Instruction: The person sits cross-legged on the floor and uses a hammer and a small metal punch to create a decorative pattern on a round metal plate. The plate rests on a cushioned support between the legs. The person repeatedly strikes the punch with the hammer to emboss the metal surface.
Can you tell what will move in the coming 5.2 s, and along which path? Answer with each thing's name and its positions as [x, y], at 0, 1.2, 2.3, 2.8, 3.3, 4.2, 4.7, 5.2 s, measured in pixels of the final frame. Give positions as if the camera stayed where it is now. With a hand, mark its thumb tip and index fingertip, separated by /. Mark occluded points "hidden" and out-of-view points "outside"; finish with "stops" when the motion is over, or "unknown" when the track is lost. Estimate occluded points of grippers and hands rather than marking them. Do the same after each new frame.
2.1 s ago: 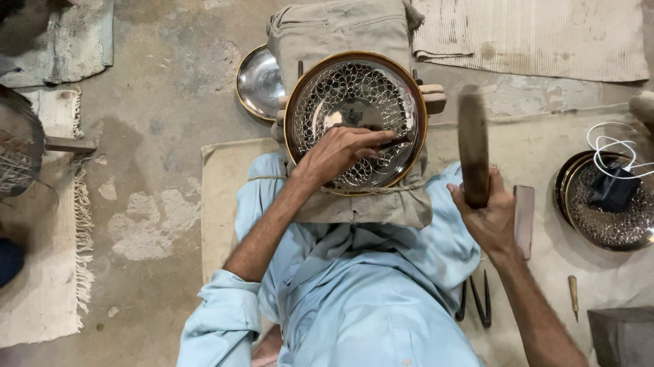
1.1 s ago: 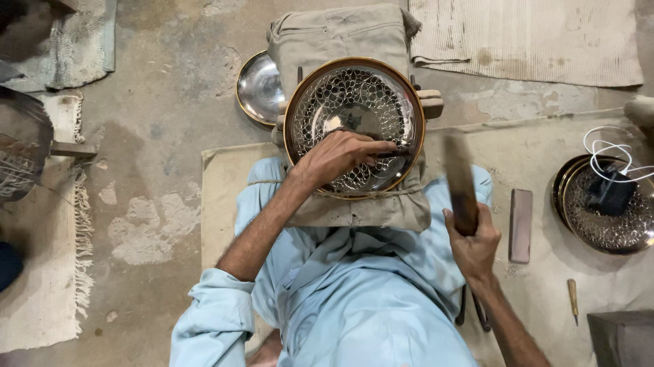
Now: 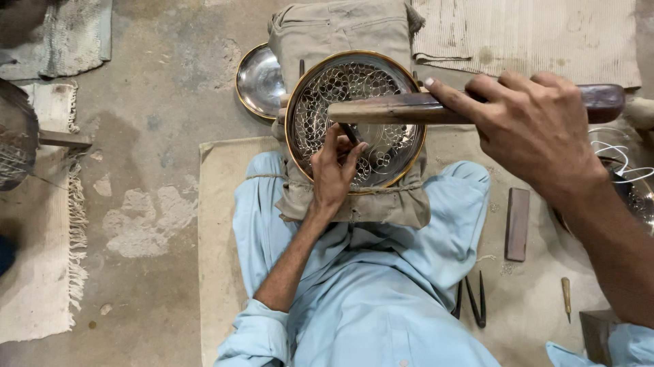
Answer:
long wooden mallet stick: [475, 107] [465, 119] [466, 189] [491, 195] [492, 173] [464, 123] [441, 86] [453, 92]
small dark metal punch: [350, 137] [373, 129] [405, 149] [405, 159] [399, 145] [358, 133] [355, 132] [362, 129]
left hand: [362, 144]/[352, 125] [372, 146]/[372, 119] [386, 164]/[412, 143] [385, 163]/[412, 152] [383, 158]/[402, 136] [367, 145]/[356, 116] [368, 144]/[354, 121] [368, 142]/[360, 119]
right hand: [485, 106]/[437, 89] [491, 143]/[479, 96] [459, 225]/[483, 191] [457, 215]/[478, 203] [460, 201]/[471, 193] [483, 148]/[469, 105] [463, 103]/[435, 61] [478, 122]/[462, 76]

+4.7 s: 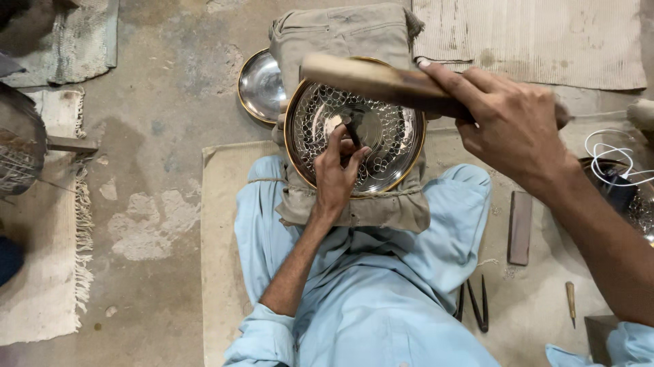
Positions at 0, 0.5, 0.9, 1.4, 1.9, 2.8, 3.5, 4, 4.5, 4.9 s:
long wooden mallet stick: [437, 92] [451, 96] [478, 121] [478, 144] [483, 152] [444, 209] [461, 206] [488, 214] [480, 224] [457, 199]
small dark metal punch: [354, 137] [361, 133] [369, 133] [383, 140] [389, 143] [400, 172] [403, 159] [407, 173] [404, 173] [388, 149]
left hand: [367, 148]/[353, 126] [367, 146]/[359, 123] [372, 152]/[367, 125] [376, 160]/[382, 132] [378, 163]/[391, 135] [383, 176]/[408, 163] [385, 175]/[411, 149] [382, 174]/[413, 163] [386, 175]/[411, 164] [377, 166]/[392, 139]
right hand: [460, 108]/[432, 67] [476, 127]/[460, 81] [493, 119]/[456, 97] [494, 163]/[473, 125] [485, 188]/[497, 149] [441, 239]/[454, 220] [440, 242]/[464, 221] [446, 235]/[467, 225] [444, 236]/[462, 227] [445, 226]/[465, 209]

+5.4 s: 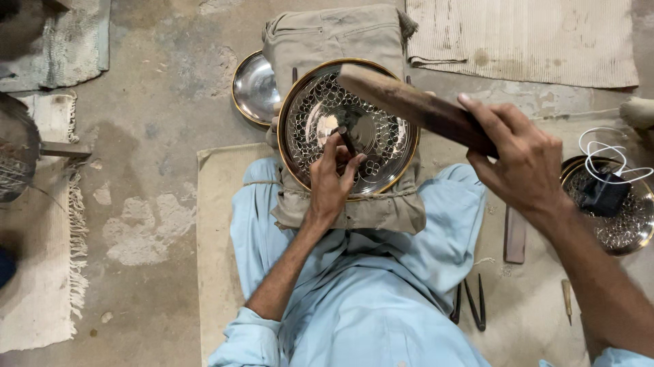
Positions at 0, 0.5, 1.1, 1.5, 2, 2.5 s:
long wooden mallet stick: [445, 118] [449, 108] [456, 139] [473, 149] [464, 174] [459, 198]
small dark metal punch: [348, 144] [352, 140] [374, 140] [382, 148] [392, 158] [376, 150]
left hand: [361, 157]/[351, 139] [361, 154]/[352, 133] [369, 158]/[373, 129] [372, 164]/[380, 136] [376, 175]/[393, 147] [359, 168]/[380, 141]
right hand: [470, 145]/[468, 98] [467, 108]/[426, 86] [478, 163]/[460, 123] [489, 182]/[489, 134] [485, 196]/[480, 160] [472, 230]/[476, 194]

